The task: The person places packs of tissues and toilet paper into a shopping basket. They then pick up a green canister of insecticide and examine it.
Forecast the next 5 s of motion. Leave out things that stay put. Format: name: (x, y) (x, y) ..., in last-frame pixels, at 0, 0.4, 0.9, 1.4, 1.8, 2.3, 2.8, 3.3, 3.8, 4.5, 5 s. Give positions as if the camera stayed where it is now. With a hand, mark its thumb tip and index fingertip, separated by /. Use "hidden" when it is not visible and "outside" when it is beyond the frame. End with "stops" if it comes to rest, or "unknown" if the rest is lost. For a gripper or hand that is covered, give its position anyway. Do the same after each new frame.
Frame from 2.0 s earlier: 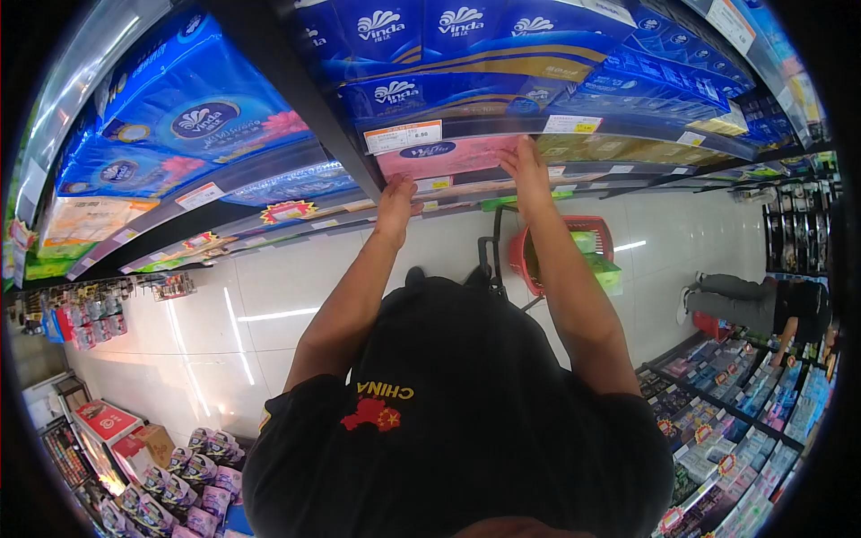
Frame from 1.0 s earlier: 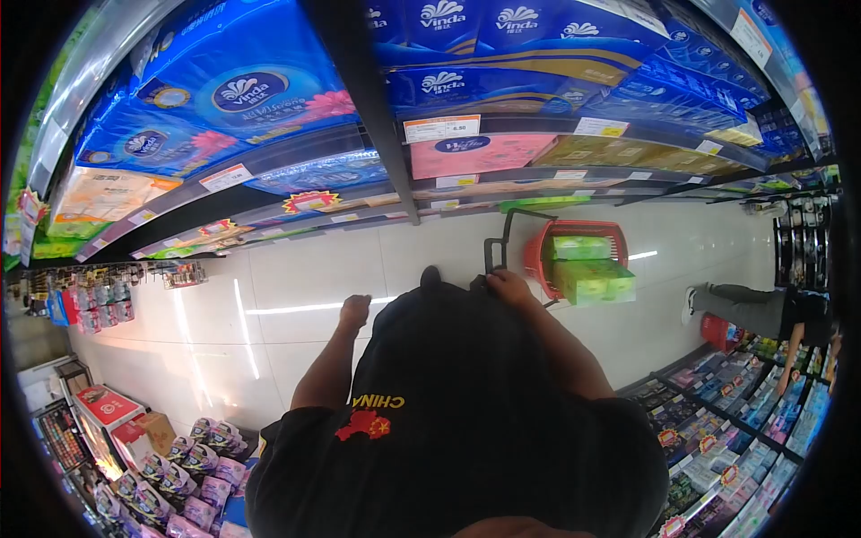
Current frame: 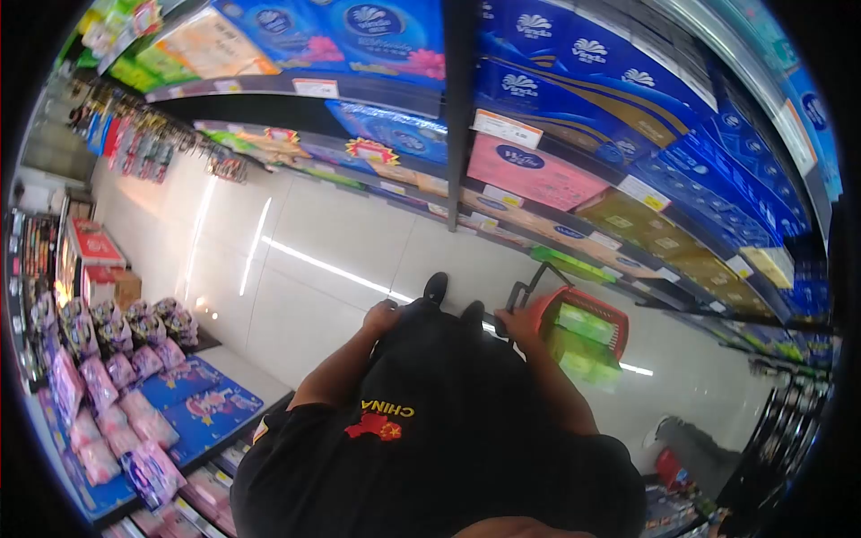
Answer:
red wheeled shopping basket: (579, 330) (575, 331) (560, 332) (533, 324) (510, 306) (488, 294) (453, 286) (426, 290) (418, 290) (429, 293) (439, 294)
left hand: (402, 310)/(395, 307) (381, 332)/(375, 333) (331, 317)/(331, 319) (294, 325)/(298, 334) (280, 285)/(283, 290) (272, 233)/(272, 234) (252, 221)/(253, 224) (246, 228)/(250, 229) (252, 217)/(256, 218) (298, 259)/(315, 254) (319, 273)/(317, 269)
right hand: (496, 310)/(499, 319) (488, 313)/(489, 324) (476, 311)/(480, 322) (442, 312)/(450, 319) (402, 291)/(414, 300) (370, 264)/(384, 271) (324, 257)/(340, 270) (302, 267)/(308, 288) (305, 269)/(301, 281) (371, 311)/(367, 313) (422, 343)/(424, 356)

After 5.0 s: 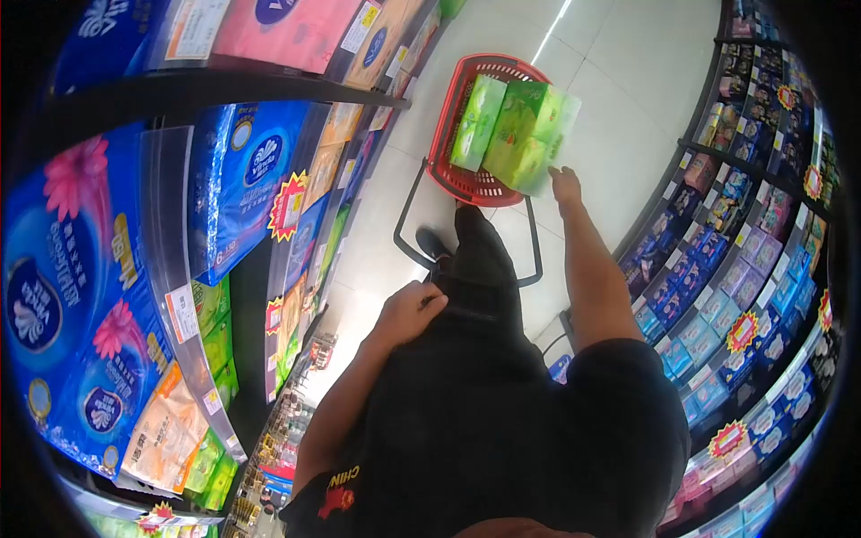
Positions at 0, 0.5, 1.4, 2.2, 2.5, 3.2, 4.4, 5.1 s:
large light green tissue pack: (531, 137) (528, 128) (317, 371) (255, 421) (250, 405) (234, 370) (230, 332) (235, 332)
left hand: (443, 301)/(437, 300) (446, 290)/(440, 291) (368, 286)/(374, 271) (258, 397)/(264, 373) (250, 394)/(254, 371) (228, 379)/(233, 358) (197, 372)/(196, 353) (200, 377)/(199, 358)
right hand: (550, 168)/(565, 168) (549, 139)/(549, 145) (430, 279)/(419, 302) (313, 459)/(310, 454) (297, 449)/(300, 441) (246, 406)/(246, 404) (226, 314)/(214, 283) (214, 303)/(214, 279)

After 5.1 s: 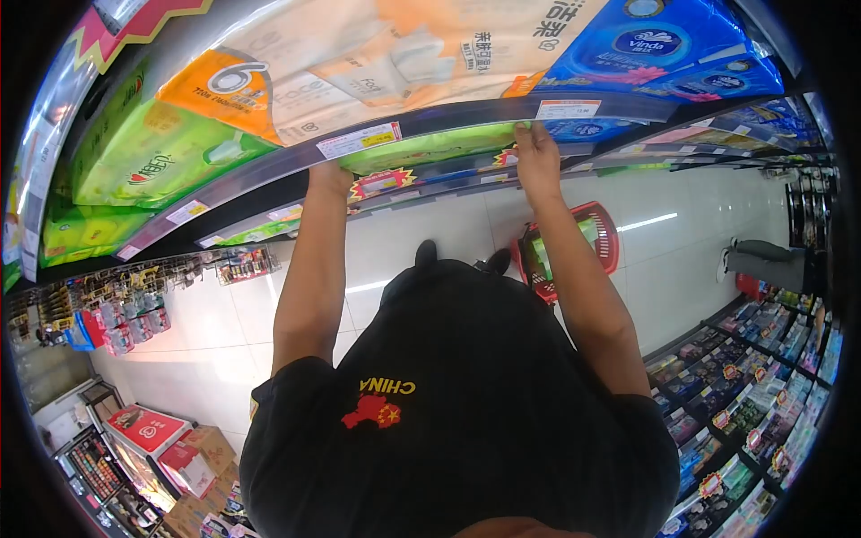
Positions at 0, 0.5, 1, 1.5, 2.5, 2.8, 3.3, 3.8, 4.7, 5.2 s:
red wheeled shopping basket: (568, 249) (568, 249) (563, 251) (560, 254) (545, 268) (510, 277) (443, 290) (438, 291) (456, 283) (454, 282)
left hand: (317, 115)/(338, 107) (316, 148)/(327, 145) (382, 215)/(387, 214) (344, 295)/(342, 298) (341, 345)/(341, 341) (295, 342)/(296, 343) (210, 300)/(215, 292) (150, 259)/(136, 251) (174, 236)/(151, 232) (182, 224)/(153, 223)
right hand: (519, 124)/(518, 117) (530, 199)/(536, 195) (509, 300)/(511, 304) (506, 299)/(503, 309) (475, 331)/(478, 334) (424, 328)/(429, 328) (344, 332)/(352, 331) (350, 335)/(353, 342) (394, 336)/(394, 340) (437, 320)/(432, 329)

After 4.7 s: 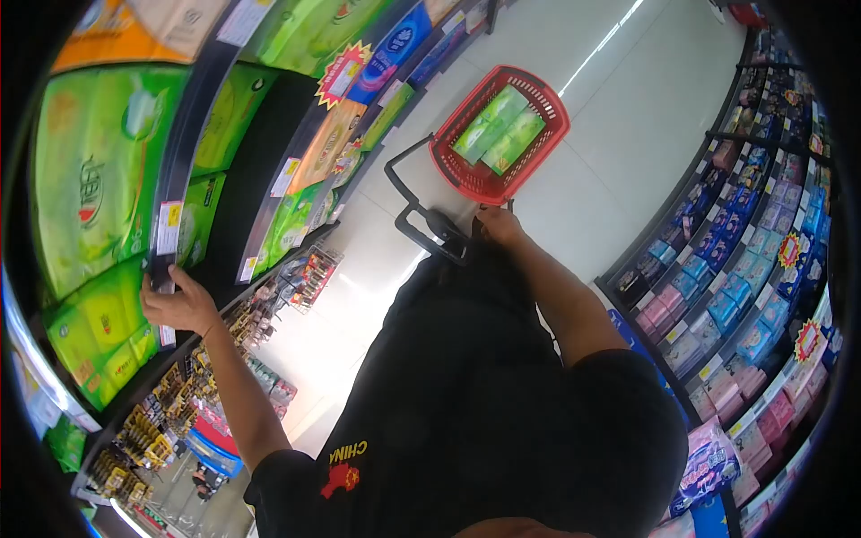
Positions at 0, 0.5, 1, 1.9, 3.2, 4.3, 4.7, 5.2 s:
green tissue pack with dark label: (490, 124) (490, 124) (490, 124) (493, 120) (210, 315) (223, 288) (209, 281) (207, 266)
left hand: (169, 262)/(147, 276) (173, 247)/(150, 271) (172, 247)/(151, 271) (173, 250)/(148, 269) (252, 308)/(258, 290) (211, 311)/(209, 296) (205, 322)/(211, 304) (191, 327)/(202, 305)
right hand: (477, 214)/(481, 221) (508, 174)/(511, 188) (493, 138)/(497, 127) (493, 132)/(499, 135) (187, 335)/(195, 339) (228, 371)/(226, 363) (199, 338)/(186, 335) (200, 235)/(196, 209)

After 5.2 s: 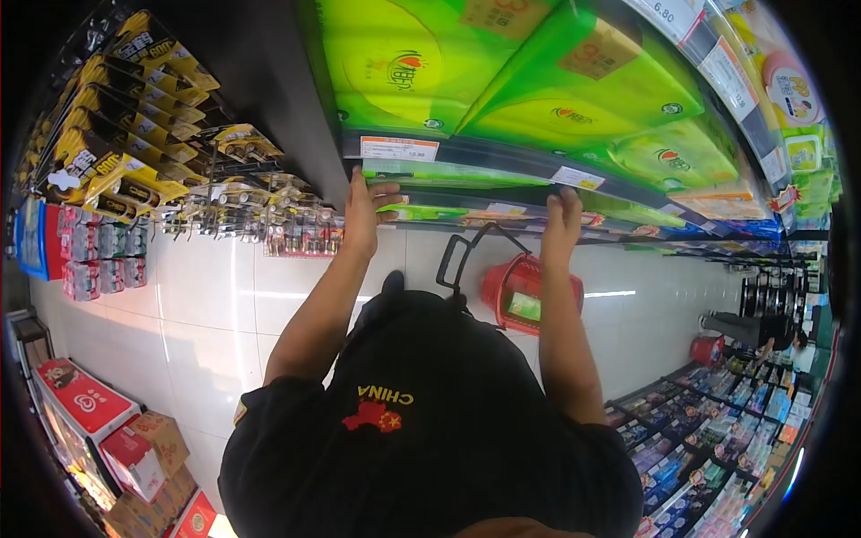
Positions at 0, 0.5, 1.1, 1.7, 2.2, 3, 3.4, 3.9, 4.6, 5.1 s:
green tissue pack with dark label: (451, 176) (434, 174) (429, 168) stops
green and yellow tissue pack: (525, 307) (525, 307) (525, 307) (525, 307) (525, 307) (525, 307) (525, 307) (525, 307) (526, 310) (547, 302)
left hand: (356, 170)/(382, 175) (374, 173)/(379, 173) (400, 243)/(401, 242) (358, 284)/(351, 295) (407, 260)/(401, 260) (546, 218)/(551, 187) (552, 217)/(559, 190) (550, 217)/(556, 191) (549, 217)/(549, 194) (552, 217)/(561, 192)
right hand: (553, 200)/(564, 188) (510, 172)/(515, 169) (497, 170)/(497, 169) (481, 343)/(486, 336) (491, 343)/(489, 341) (540, 356)/(535, 356) (545, 335)/(541, 336) (551, 305)/(553, 301) (536, 303)/(535, 305) (560, 307)/(556, 306)

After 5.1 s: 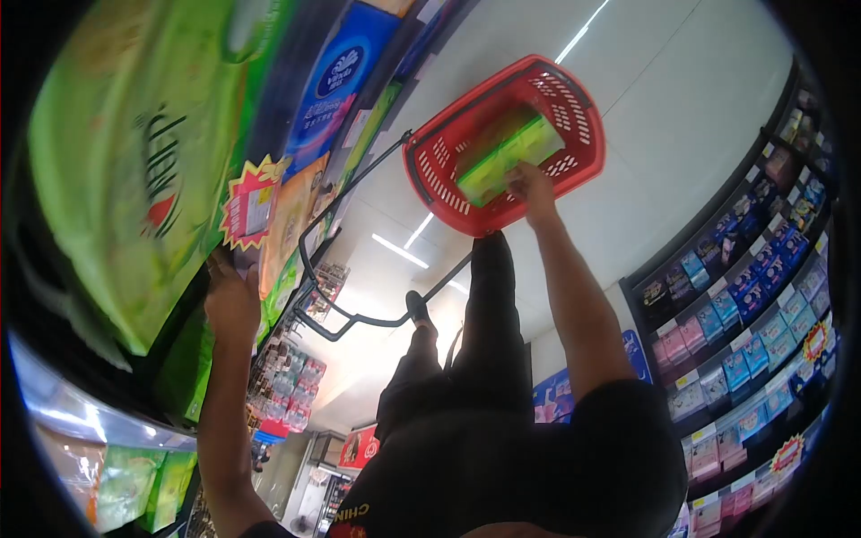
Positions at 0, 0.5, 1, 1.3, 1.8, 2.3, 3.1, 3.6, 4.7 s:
green and yellow tissue pack: (509, 159) (404, 361) (308, 438) (267, 436) (254, 411) (210, 397) (187, 392) (189, 360) (194, 362)
left hand: (251, 268)/(211, 248) (247, 278)/(204, 259) (279, 376)/(304, 366) (236, 404)/(242, 379) (227, 392)/(226, 369) (203, 384)/(199, 361) (196, 418)/(185, 395) (183, 386)/(178, 360) (190, 391)/(191, 368)
right hand: (524, 164)/(515, 170) (449, 413)/(421, 402) outside/(286, 525) (302, 525)/(312, 520) (293, 494)/(305, 492) (221, 465)/(236, 459) (177, 410)/(164, 399) (164, 375)/(136, 339) (172, 380)/(154, 337)

